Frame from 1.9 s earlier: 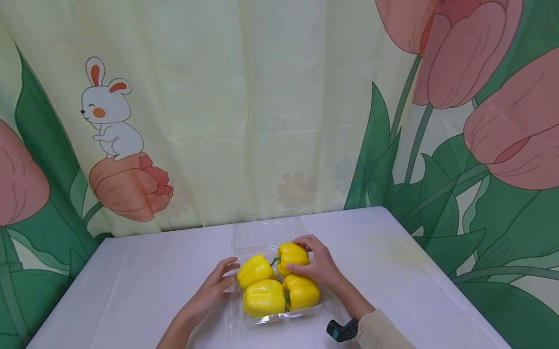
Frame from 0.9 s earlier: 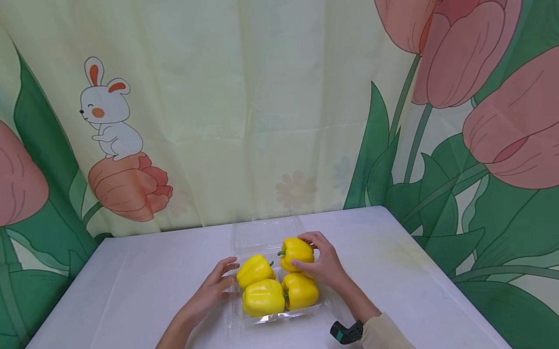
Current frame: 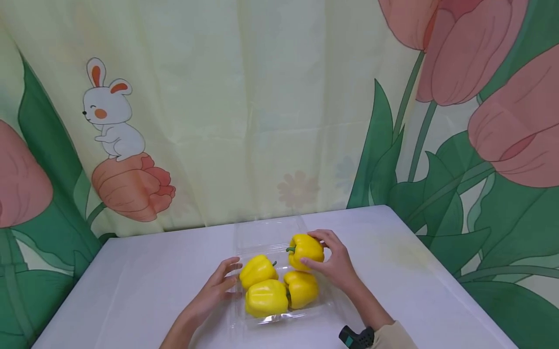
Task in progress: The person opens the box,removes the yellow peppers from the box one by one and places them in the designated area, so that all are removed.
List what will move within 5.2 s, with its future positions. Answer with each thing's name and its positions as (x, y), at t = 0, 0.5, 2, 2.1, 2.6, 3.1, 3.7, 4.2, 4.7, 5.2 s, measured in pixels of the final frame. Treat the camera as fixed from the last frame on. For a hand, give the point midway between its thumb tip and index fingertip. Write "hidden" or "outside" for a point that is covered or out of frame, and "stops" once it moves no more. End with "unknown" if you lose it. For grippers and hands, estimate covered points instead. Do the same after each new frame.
yellow bell pepper: (307, 252) (310, 249) (318, 245) (320, 245) (324, 243) (328, 243) (332, 242) (335, 242) (335, 245) (334, 252)
right hand: (306, 247) (312, 245) (320, 240) (322, 239) (326, 237) (330, 236) (335, 236) (337, 237) (337, 239) (335, 245)

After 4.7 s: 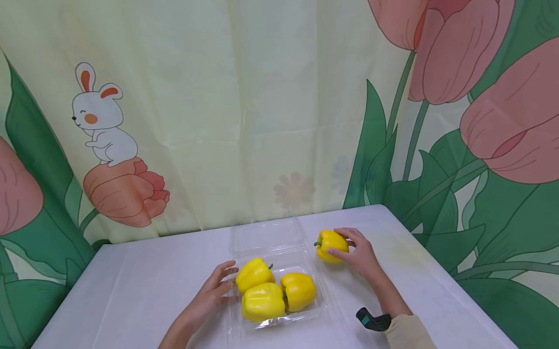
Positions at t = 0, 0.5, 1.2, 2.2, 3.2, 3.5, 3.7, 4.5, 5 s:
right hand: (334, 240) (331, 246) (329, 249) (329, 247) (327, 242) (326, 243) (326, 243) (320, 248) (320, 251)

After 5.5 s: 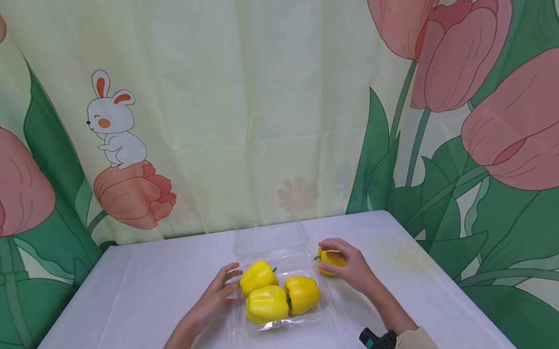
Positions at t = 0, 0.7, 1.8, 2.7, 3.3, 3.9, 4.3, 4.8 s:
right hand: (322, 256) (316, 261) (311, 270) (308, 275) (306, 276) (301, 283) (299, 287) (299, 289)

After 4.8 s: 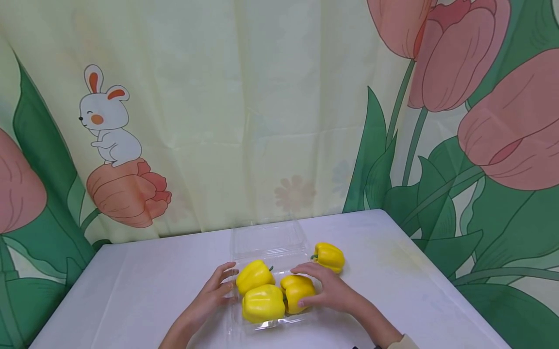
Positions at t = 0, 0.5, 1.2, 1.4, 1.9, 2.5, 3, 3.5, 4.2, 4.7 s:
yellow bell pepper: (299, 294) (299, 293) (300, 292) (301, 291) (300, 287) (301, 283) (303, 281) (306, 279) (309, 277) (310, 274)
right hand: (296, 288) (297, 291) (297, 291) (298, 289) (300, 284) (301, 281) (304, 277) (306, 275) (309, 274) (311, 272)

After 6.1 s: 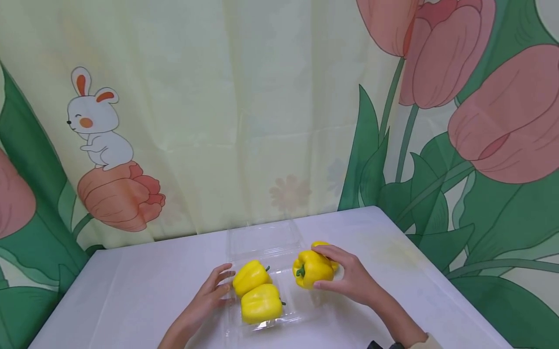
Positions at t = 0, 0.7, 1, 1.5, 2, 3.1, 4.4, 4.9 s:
yellow bell pepper: (314, 269) (321, 268) (323, 268) (325, 269) (328, 270) (333, 272) (339, 276) (339, 279)

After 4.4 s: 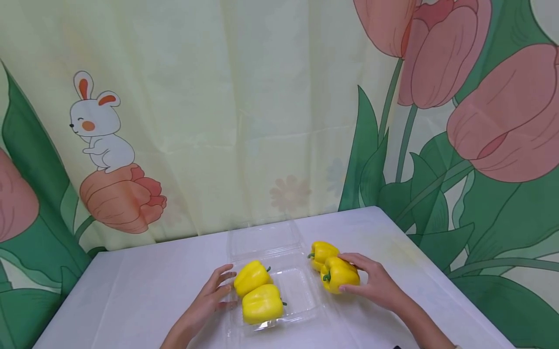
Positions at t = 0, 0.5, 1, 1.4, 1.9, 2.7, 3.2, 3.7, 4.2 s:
right hand: (341, 272) (339, 275) (340, 279) (339, 280) (339, 271) (332, 265) (332, 263) (324, 263) (316, 265)

